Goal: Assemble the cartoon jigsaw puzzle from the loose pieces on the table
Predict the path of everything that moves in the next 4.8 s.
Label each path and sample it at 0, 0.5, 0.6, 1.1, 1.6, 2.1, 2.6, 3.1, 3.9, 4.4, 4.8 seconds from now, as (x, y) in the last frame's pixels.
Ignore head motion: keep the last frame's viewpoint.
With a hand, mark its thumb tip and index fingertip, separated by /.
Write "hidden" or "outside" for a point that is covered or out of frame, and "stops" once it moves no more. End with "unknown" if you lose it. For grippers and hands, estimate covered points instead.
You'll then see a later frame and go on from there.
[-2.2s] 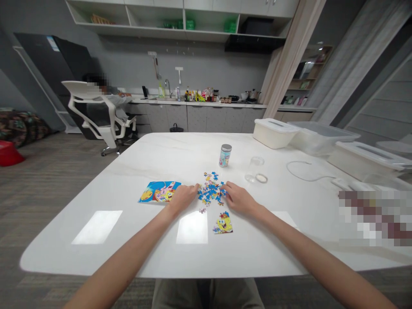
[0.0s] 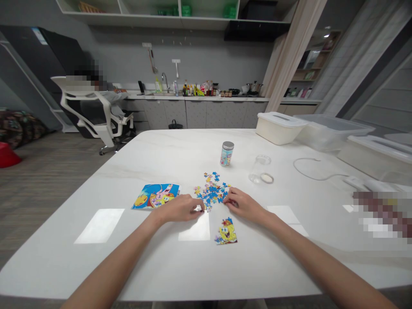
left hand: (200, 213)/(204, 213) (195, 198)/(195, 194) (196, 199)/(194, 197) (194, 197)/(194, 192) (195, 198)/(196, 192) (196, 197)/(197, 191) (208, 180)/(207, 177) (204, 183)/(202, 182) (197, 200)/(200, 197) (199, 200)/(200, 196) (201, 200)/(203, 196)
right hand: (229, 203)/(225, 205) (230, 197)/(223, 191) (228, 200)/(220, 194) (232, 196)/(224, 195) (214, 201)/(207, 195) (226, 190)/(216, 187) (233, 187)/(228, 178) (231, 187)/(227, 180) (223, 192)/(216, 194) (220, 194)/(213, 192) (221, 194)/(214, 192)

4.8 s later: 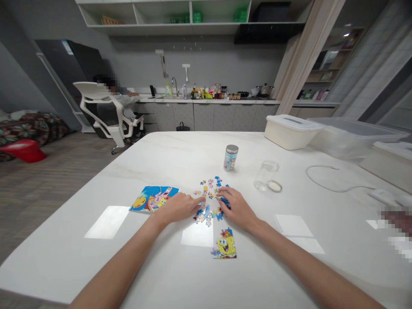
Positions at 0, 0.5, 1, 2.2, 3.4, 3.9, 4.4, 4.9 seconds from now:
left hand: (200, 206)/(202, 201) (200, 206)/(204, 204) (202, 207)/(205, 203) (204, 209)/(204, 204) (203, 207)/(208, 201) (197, 209)/(197, 208) (201, 206)/(200, 206) (203, 209)/(201, 207)
right hand: (221, 201)/(215, 198) (221, 202)/(214, 201) (220, 202)/(214, 199) (222, 204)/(217, 205) (223, 204)/(217, 206) (221, 204)/(214, 206) (218, 209)/(210, 209) (219, 208)/(212, 210)

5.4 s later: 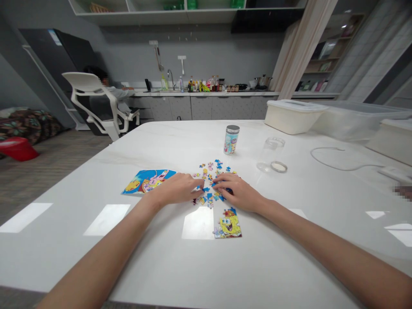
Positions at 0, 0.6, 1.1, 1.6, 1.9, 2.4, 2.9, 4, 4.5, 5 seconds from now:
left hand: (200, 191)/(197, 190) (205, 196)/(206, 192) (202, 191)/(201, 189) (195, 189)/(193, 187) (199, 190)/(199, 186) (192, 197)/(174, 183) (189, 182)/(187, 193) (193, 190)/(189, 194) stops
right hand: (219, 189)/(212, 192) (221, 188)/(212, 189) (223, 186)/(215, 188) (223, 188)/(214, 191) (222, 188)/(213, 191) (222, 187)/(213, 189) (222, 187)/(214, 189) (225, 186)/(218, 185) (224, 179)/(226, 174) (222, 179)/(224, 168)

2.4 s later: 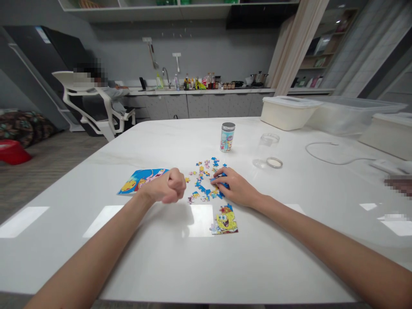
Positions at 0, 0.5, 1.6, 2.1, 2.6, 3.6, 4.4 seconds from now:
left hand: (188, 195)/(170, 181) (186, 180)/(184, 190) (190, 188)/(186, 192) stops
right hand: (219, 184)/(210, 186) (219, 184)/(211, 186) (222, 183)/(215, 182) (220, 176)/(222, 171) (219, 175)/(220, 165) (219, 176)/(221, 168) (218, 179)/(215, 173)

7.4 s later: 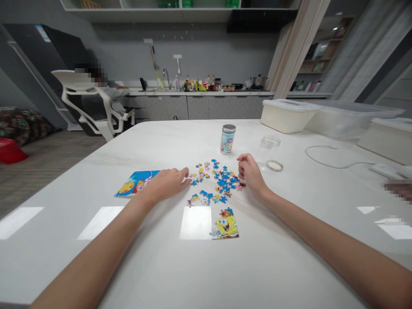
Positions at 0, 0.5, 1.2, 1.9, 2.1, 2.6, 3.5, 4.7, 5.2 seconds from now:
left hand: (189, 178)/(184, 178) (191, 182)/(190, 182) (195, 184)/(193, 185) (194, 184)/(192, 186) (191, 183)/(190, 186) (183, 177)/(191, 174) (193, 185)/(198, 182) stops
right hand: (238, 162)/(240, 161) (238, 165)/(232, 164) (238, 171)/(232, 172) (238, 172)/(231, 174) (239, 171)/(232, 173) (234, 175)/(228, 177) (233, 172)/(230, 174) (228, 187)/(226, 184) (230, 184)/(227, 183)

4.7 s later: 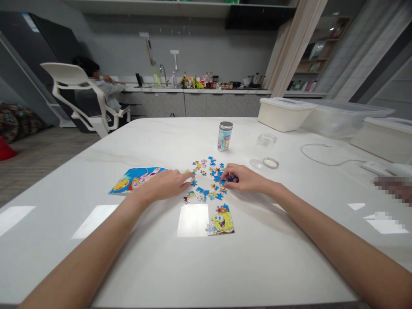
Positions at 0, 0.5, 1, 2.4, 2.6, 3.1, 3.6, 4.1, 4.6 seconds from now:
blue jigsaw piece: hidden hidden hidden hidden hidden hidden (225, 171) (222, 172) (215, 183)
left hand: (189, 182)/(192, 179) (192, 184)/(193, 181) (202, 201)/(202, 189) (196, 190)/(196, 187) (192, 185)/(190, 184) (191, 183)/(188, 184) (191, 183)/(190, 183) (194, 186)/(180, 187) (185, 207)/(165, 181)
right hand: (225, 184)/(223, 182) (227, 181)/(224, 180) (226, 181)/(221, 179) (229, 169)/(229, 167) (229, 172)/(227, 172) (222, 178)/(223, 178) (227, 171)/(223, 171) (224, 177)/(221, 172) (220, 191)/(214, 183)

